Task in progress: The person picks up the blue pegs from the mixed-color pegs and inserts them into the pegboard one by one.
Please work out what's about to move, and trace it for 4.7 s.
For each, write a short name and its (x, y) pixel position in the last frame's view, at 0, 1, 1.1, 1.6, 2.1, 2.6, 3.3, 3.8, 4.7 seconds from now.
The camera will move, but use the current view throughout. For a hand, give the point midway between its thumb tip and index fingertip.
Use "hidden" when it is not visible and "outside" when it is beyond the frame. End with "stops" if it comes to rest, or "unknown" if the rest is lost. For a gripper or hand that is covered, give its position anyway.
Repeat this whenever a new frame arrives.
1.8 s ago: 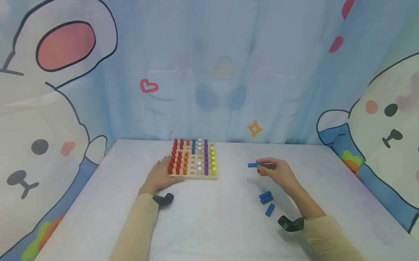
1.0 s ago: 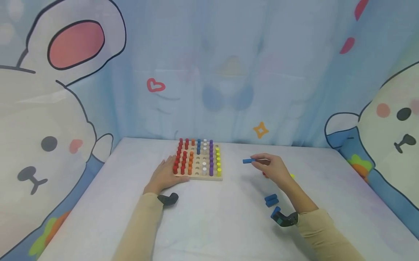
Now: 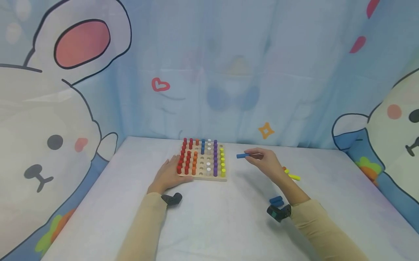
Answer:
blue peg: (241, 156) (233, 148) (233, 147) (230, 143) (229, 136) (225, 134) (215, 133) (211, 139) (206, 148)
right hand: (255, 155) (248, 148) (248, 146) (245, 141) (244, 136) (241, 133) (230, 132) (225, 137) (219, 145)

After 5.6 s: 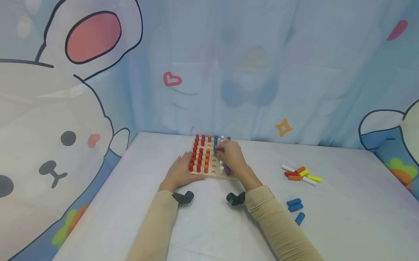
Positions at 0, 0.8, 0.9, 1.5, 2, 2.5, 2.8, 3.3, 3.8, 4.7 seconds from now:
right hand: (228, 149) (226, 151) (226, 151) (226, 151) (225, 151) (226, 151) (227, 150) (229, 146) (258, 164) (305, 193)

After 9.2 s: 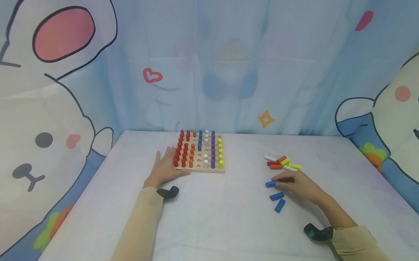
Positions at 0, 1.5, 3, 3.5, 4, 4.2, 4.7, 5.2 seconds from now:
blue peg: (271, 183) (270, 182) (248, 164) (240, 153) (230, 148) (227, 145) (219, 142) (217, 142)
right hand: (282, 180) (281, 179) (262, 162) (253, 151) (244, 146) (241, 144) (235, 139) (233, 140)

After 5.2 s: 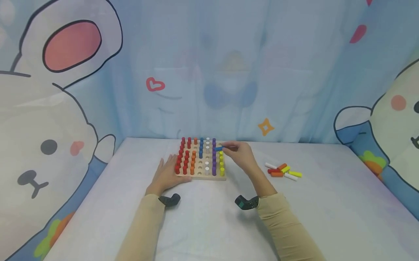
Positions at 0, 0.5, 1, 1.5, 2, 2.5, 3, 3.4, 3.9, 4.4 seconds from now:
blue peg: (218, 149) (213, 151) (206, 154) (202, 156) (201, 158) stops
right hand: (233, 147) (226, 149) (218, 152) (215, 155) (212, 158) stops

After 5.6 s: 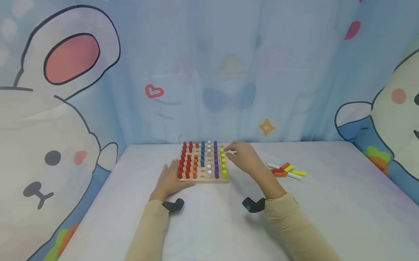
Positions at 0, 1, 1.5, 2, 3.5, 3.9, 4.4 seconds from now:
blue peg: (282, 204) (282, 204) (281, 204) (280, 203) (271, 197) (266, 194) (246, 189)
right hand: (236, 153) (286, 190) (295, 200) (293, 200) (282, 192) (278, 189) (260, 185)

